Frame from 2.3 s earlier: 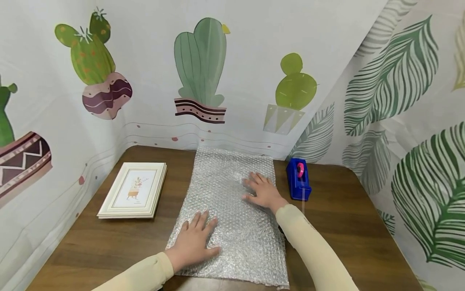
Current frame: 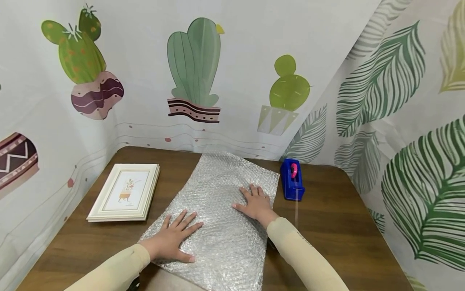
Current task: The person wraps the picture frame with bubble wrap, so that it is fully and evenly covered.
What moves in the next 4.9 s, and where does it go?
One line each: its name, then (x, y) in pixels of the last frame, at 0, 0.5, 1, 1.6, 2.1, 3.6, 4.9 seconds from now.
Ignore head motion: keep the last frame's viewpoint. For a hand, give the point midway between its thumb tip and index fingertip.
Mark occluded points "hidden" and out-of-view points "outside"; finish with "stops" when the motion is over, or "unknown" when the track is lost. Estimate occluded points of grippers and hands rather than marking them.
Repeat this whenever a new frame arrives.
left hand: (200, 242) (191, 239) (188, 240) (197, 236) unknown
right hand: (238, 196) (238, 201) (241, 203) (248, 199) (249, 203) (241, 179) (161, 203)

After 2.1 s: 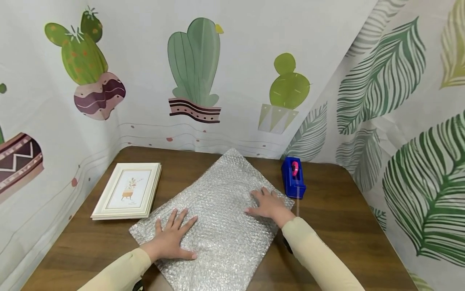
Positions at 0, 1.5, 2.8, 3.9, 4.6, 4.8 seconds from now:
right hand: (250, 201) (242, 178) (163, 201) (148, 208) (147, 206) (149, 204)

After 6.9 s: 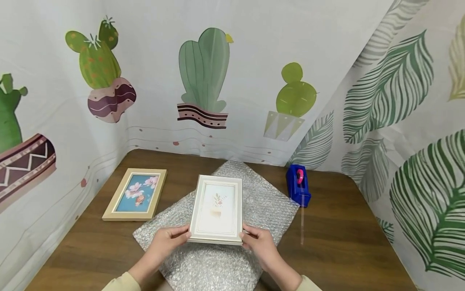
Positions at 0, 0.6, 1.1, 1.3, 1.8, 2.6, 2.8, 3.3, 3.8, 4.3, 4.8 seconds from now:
white picture frame: (217, 209) (226, 214) stops
left hand: (191, 231) (202, 236) (203, 236) (203, 236) (204, 237) (207, 229) stops
right hand: (242, 230) (250, 237) (249, 238) (249, 238) (249, 239) (234, 273) (229, 289) outside outside outside (231, 280)

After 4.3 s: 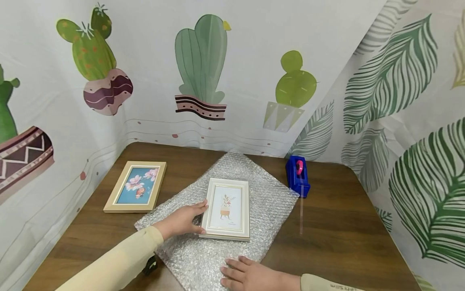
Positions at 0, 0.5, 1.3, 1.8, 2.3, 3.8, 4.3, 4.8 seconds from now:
clear bubble wrap: (222, 219) (223, 219) (224, 212) stops
left hand: (206, 221) (207, 221) (208, 207) (209, 207) (209, 201) (228, 229) (227, 231) (230, 227)
right hand: outside (232, 269) (234, 221) (238, 213) (240, 209) (241, 215) (235, 220) (235, 221)

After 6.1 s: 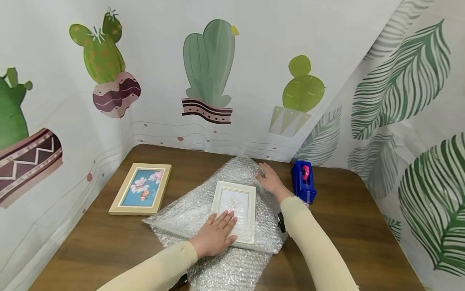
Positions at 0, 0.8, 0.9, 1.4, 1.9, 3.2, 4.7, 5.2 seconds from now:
right hand: (260, 169) (246, 164) (246, 163) (245, 184) (240, 197) (237, 211) (248, 191) (265, 189)

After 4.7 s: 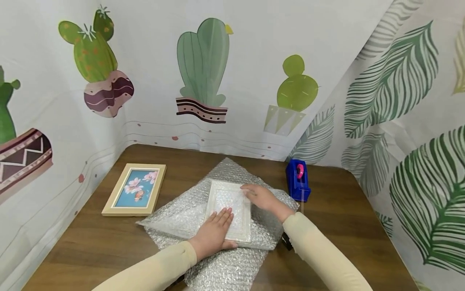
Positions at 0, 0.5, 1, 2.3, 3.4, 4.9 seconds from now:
right hand: (243, 191) (261, 188) (266, 193) (248, 182) (239, 190) (236, 191)

